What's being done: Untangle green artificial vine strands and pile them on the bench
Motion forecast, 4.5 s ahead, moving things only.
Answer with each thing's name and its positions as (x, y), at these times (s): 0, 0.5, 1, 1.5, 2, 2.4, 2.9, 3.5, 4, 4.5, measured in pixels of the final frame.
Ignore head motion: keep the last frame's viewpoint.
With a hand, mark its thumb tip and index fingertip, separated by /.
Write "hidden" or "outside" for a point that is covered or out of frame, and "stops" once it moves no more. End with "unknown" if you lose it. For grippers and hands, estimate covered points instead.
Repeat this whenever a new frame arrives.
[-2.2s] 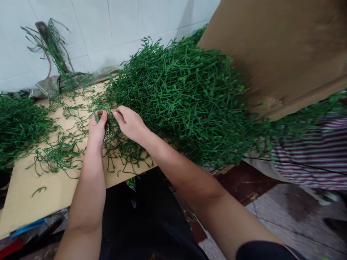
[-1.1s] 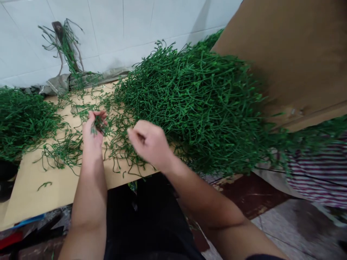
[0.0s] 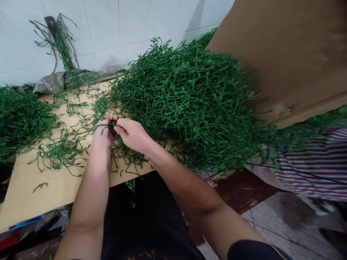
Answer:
small tangle of green vine strands: (110, 126) (107, 126) (105, 125) (84, 124) (103, 123) (105, 127) (112, 116) hidden hidden hidden
right hand: (116, 128)/(121, 133) (120, 139)/(130, 147) (109, 131)/(117, 136) (105, 165)/(109, 173) (114, 129)/(121, 130) (106, 147)/(111, 156) (138, 109)/(144, 105) (128, 90)/(133, 102) (120, 128)/(128, 130) (115, 118)/(120, 121)

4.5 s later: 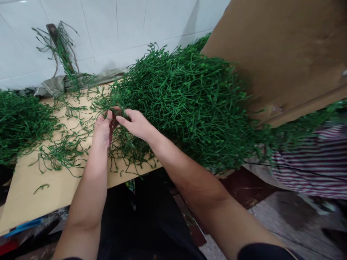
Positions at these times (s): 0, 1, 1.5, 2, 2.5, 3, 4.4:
left hand: (112, 109)/(112, 111) (115, 128)/(122, 137) (122, 110)/(121, 110) (121, 117)/(126, 114) (118, 117)/(119, 128) (100, 121)/(106, 137) (121, 124)/(126, 124)
right hand: (115, 119)/(120, 122) (149, 72)/(144, 85) (124, 106)/(140, 112) (125, 99)/(132, 112) (110, 94)/(114, 107) (123, 82)/(129, 93) (123, 103)/(127, 110)

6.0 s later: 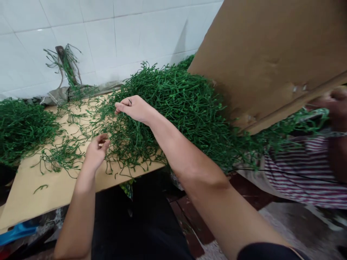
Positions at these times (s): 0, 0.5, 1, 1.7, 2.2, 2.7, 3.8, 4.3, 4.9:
left hand: (109, 140)/(106, 136) (97, 112)/(101, 118) (89, 112)/(92, 116) (126, 126)/(124, 125) (98, 113)/(99, 119) unknown
right hand: (114, 108)/(121, 117) (114, 119)/(123, 127) (128, 122)/(138, 133) (129, 118)/(132, 127) (124, 133)/(140, 143) (132, 129)/(137, 140) (141, 117)/(140, 127) (138, 118)/(137, 126) (139, 106)/(140, 113)

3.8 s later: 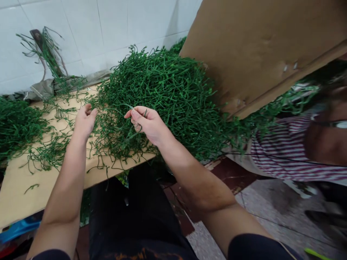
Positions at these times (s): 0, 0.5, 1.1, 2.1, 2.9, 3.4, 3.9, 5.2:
loose bundle of green vine strands: (51, 152) (51, 152) (51, 152) (51, 152) (51, 152) (51, 152) (41, 160) hidden
left hand: (99, 109)/(97, 106) (124, 122)/(124, 125) (108, 127)/(112, 132) (94, 111)/(100, 113) (97, 151)/(99, 138) (29, 253)/(33, 241) (33, 247)/(31, 244) (73, 106)/(81, 111)
right hand: (127, 109)/(128, 119) (124, 110)/(124, 119) (126, 96)/(127, 104) (116, 79)/(117, 90) (74, 136)/(83, 133) (97, 166)/(96, 155) (37, 165)/(48, 150) (91, 136)/(99, 146)

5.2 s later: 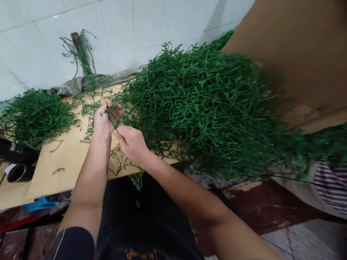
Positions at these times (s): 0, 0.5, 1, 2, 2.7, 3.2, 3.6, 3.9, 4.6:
tangled bunch of green vine strands: (110, 117) (125, 114) (118, 119) (112, 119) (102, 120) (111, 120) (102, 119) (113, 116) (109, 115)
left hand: (101, 100)/(108, 105) (125, 102)/(131, 105) (109, 105)/(118, 106) (101, 108)/(105, 113) (94, 111)/(96, 116) (103, 109)/(106, 113) (95, 111)/(97, 115) (104, 106)/(109, 111) (100, 106)/(105, 111)
right hand: (116, 130)/(122, 141) (134, 108)/(133, 114) (124, 130)/(124, 132) (123, 126)/(131, 118) (122, 157)/(127, 166) (118, 131)/(123, 137) (130, 134)/(132, 140) (126, 122)/(134, 124) (138, 122)/(142, 119)

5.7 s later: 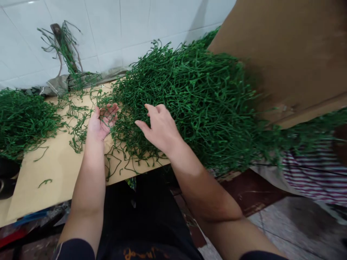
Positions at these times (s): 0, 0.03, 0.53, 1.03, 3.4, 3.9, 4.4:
tangled bunch of green vine strands: (106, 111) (108, 111) (115, 122) (89, 123) (109, 124) (87, 117) (116, 117)
left hand: (97, 106)/(109, 106) (99, 105)/(112, 106) (106, 106)/(115, 110) (88, 111)/(90, 117) (97, 103)/(107, 116) (78, 109)/(89, 117) (112, 100)/(118, 116)
right hand: (136, 121)/(141, 112) (135, 120)/(141, 109) (118, 133)/(122, 141) (122, 152)/(127, 163) (120, 138)/(121, 145) (148, 138)/(150, 143) (119, 121)/(117, 122)

